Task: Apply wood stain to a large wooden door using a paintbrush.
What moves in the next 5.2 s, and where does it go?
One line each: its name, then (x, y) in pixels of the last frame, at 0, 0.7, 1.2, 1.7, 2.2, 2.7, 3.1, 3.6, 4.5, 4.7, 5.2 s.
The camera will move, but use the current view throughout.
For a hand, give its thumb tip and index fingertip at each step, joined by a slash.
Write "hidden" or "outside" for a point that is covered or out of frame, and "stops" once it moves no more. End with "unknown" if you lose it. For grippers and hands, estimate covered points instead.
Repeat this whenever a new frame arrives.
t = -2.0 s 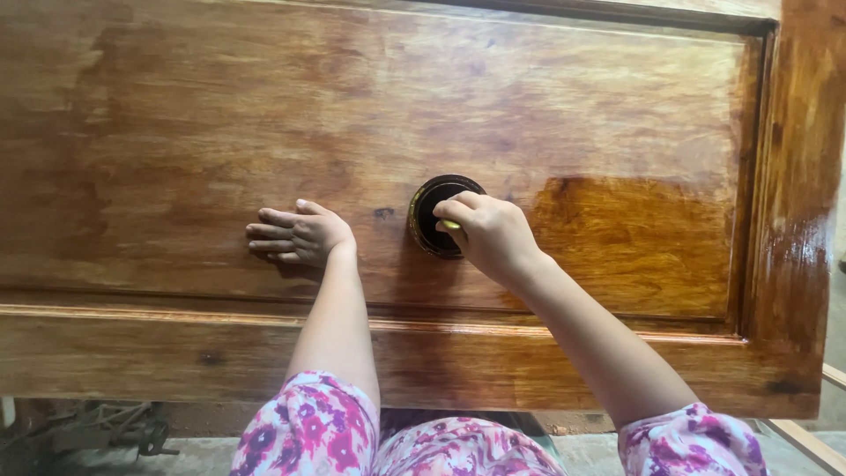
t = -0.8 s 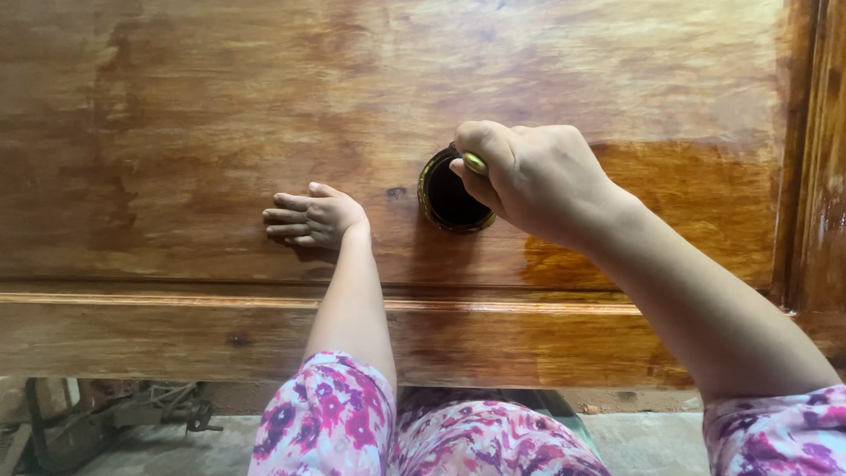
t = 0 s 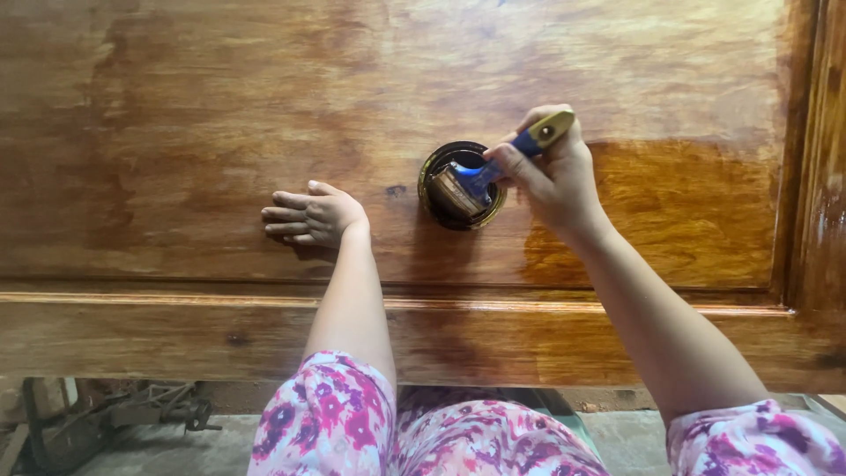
blue and yellow paintbrush: (492, 169) (498, 169) (510, 161) (595, 142) (586, 145) (724, 118) outside (630, 57) outside outside outside
right hand: (504, 148)/(520, 130) (489, 168)/(515, 154) (496, 156)/(523, 140) (616, 115)/(650, 110) (613, 135)/(616, 138) (746, 105)/(793, 107) outside (641, 48)/(651, 50) outside outside outside

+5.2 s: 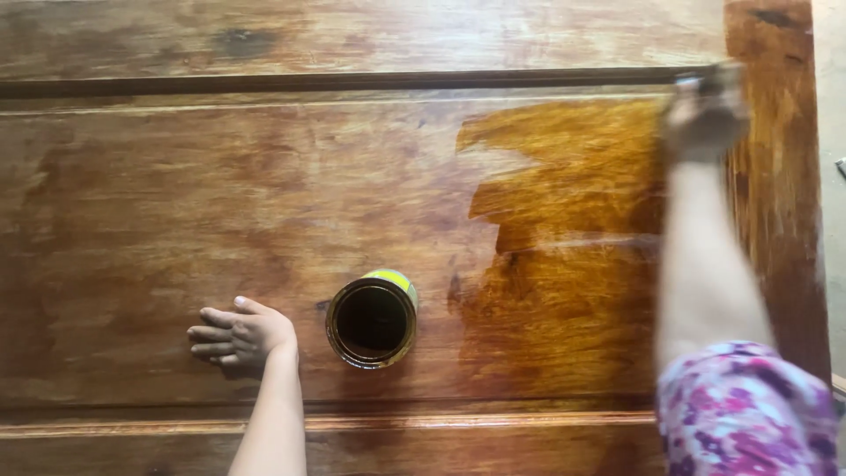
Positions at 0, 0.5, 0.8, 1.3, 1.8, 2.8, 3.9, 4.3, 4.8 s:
blue and yellow paintbrush: (697, 87) (510, 81) (695, 71) (540, 87) (703, 70) (663, 82) (781, 113) (639, 130) (784, 113)
right hand: (692, 76)/(712, 64) (508, 62)/(526, 53) (713, 60)/(743, 36) (548, 87)/(557, 80) (716, 69)/(725, 54) (661, 67)/(685, 52) (788, 103)/(794, 99) (639, 119)/(656, 114) (781, 108)/(789, 107)

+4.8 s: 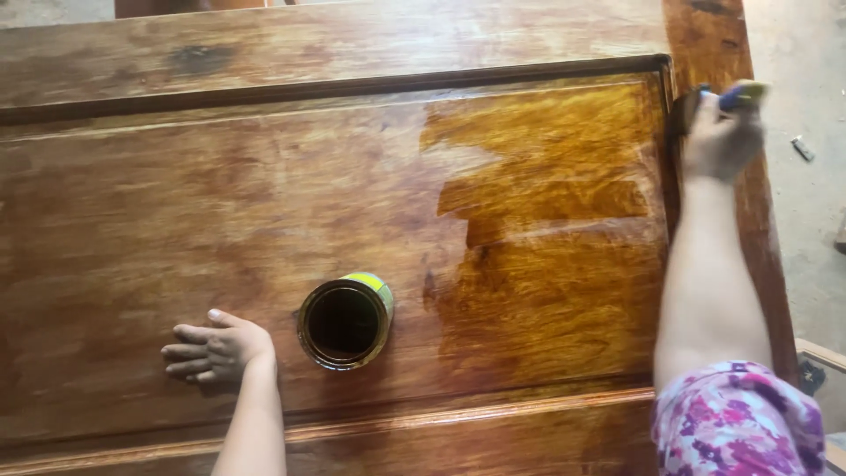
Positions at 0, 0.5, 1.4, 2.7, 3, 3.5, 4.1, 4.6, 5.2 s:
blue and yellow paintbrush: (714, 104) (447, 143) (407, 192) (683, 232) (623, 232) (670, 205) (675, 151) (644, 150) (688, 150)
right hand: (710, 100)/(717, 98) (442, 144)/(450, 138) (398, 191)/(406, 186) (693, 221)/(701, 225) (615, 226)/(618, 228) (676, 194)/(690, 194) (667, 141)/(680, 142) (638, 137)/(638, 143) (694, 138)/(708, 132)

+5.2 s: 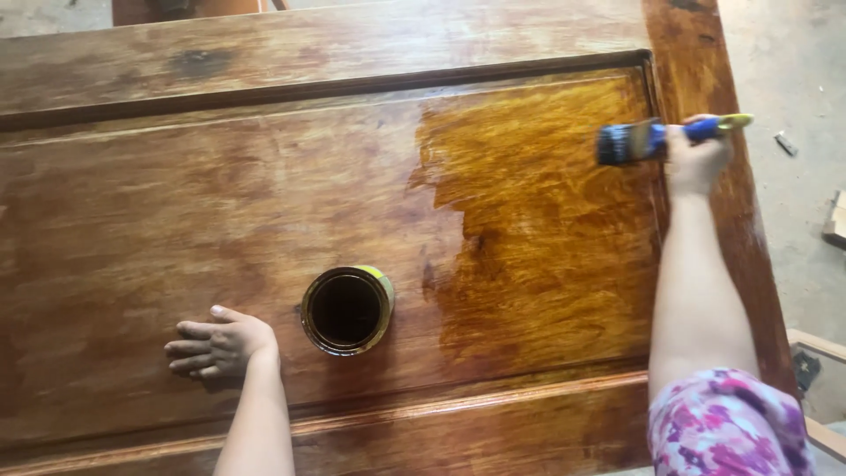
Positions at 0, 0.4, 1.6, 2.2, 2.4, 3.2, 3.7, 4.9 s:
blue and yellow paintbrush: (668, 136) (489, 176) (476, 242) (549, 250) (454, 295) (516, 293) (654, 300) (520, 363)
open can of wood stain: (348, 309) (348, 309) (348, 309) (348, 309) (348, 309) (348, 309) (348, 309) (270, 289)
left hand: (213, 308)/(174, 328) (214, 308)/(175, 330) (207, 313)/(167, 334) (211, 312)/(170, 333) (210, 312)/(172, 331) (212, 311)/(171, 331) (233, 315)/(204, 306) (293, 343)/(233, 303)
right hand: (673, 124)/(686, 118) (480, 178)/(479, 173) (473, 235)/(479, 231) (540, 246)/(542, 250) (454, 299)/(459, 298) (506, 294)/(510, 291) (666, 292)/(673, 295) (521, 357)/(523, 362)

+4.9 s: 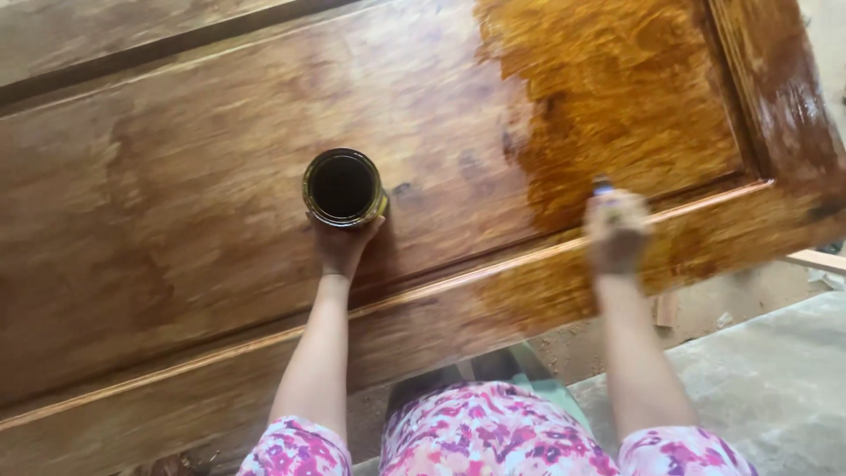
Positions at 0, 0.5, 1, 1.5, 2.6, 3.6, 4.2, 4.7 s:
blue and yellow paintbrush: (605, 201) (462, 231) (633, 291) (630, 308) (491, 269) (537, 264) (522, 254) (481, 147)
open can of wood stain: (345, 189) (371, 196) stops
left hand: (383, 219)/(324, 187) (294, 239)/(248, 229) (335, 328)/(297, 314) (355, 321)/(319, 311) (377, 338)/(340, 322) (344, 340)/(331, 315) (270, 299)/(238, 303) (228, 288)/(202, 323)
right hand: (606, 195)/(609, 200) (461, 232)/(464, 223) (633, 290)/(644, 284) (620, 316)/(620, 316) (489, 272)/(487, 267) (536, 268)/(535, 263) (510, 262)/(505, 254) (476, 145)/(488, 133)

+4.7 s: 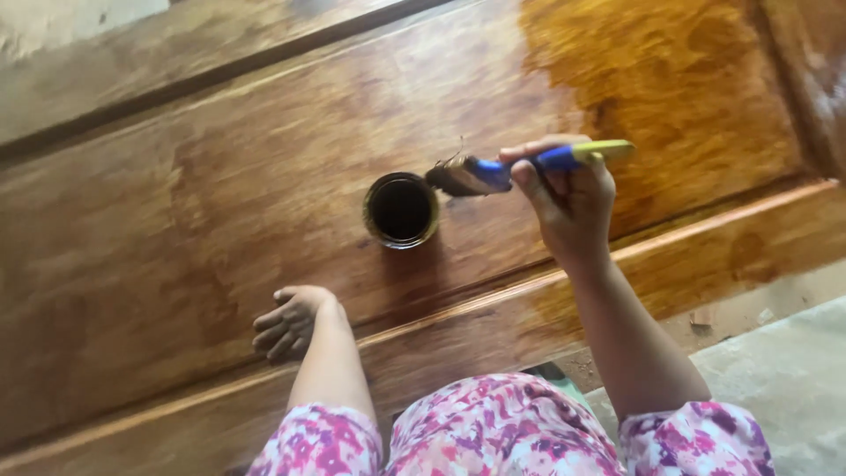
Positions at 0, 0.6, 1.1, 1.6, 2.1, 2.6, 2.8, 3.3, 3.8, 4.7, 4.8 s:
blue and yellow paintbrush: (522, 167) (389, 219) (396, 221) (406, 209) (412, 197) (406, 198) (422, 204) (450, 186) (441, 187) (489, 171) (474, 179)
right hand: (517, 165)/(529, 153) (387, 228)/(387, 213) (386, 223)/(393, 213) (414, 212)/(423, 194) (415, 206)/(428, 185) (411, 199)/(421, 179) (430, 190)/(436, 179) (458, 173)/(471, 164) (441, 177)/(460, 164) (486, 168)/(514, 152) (467, 181)/(491, 166)

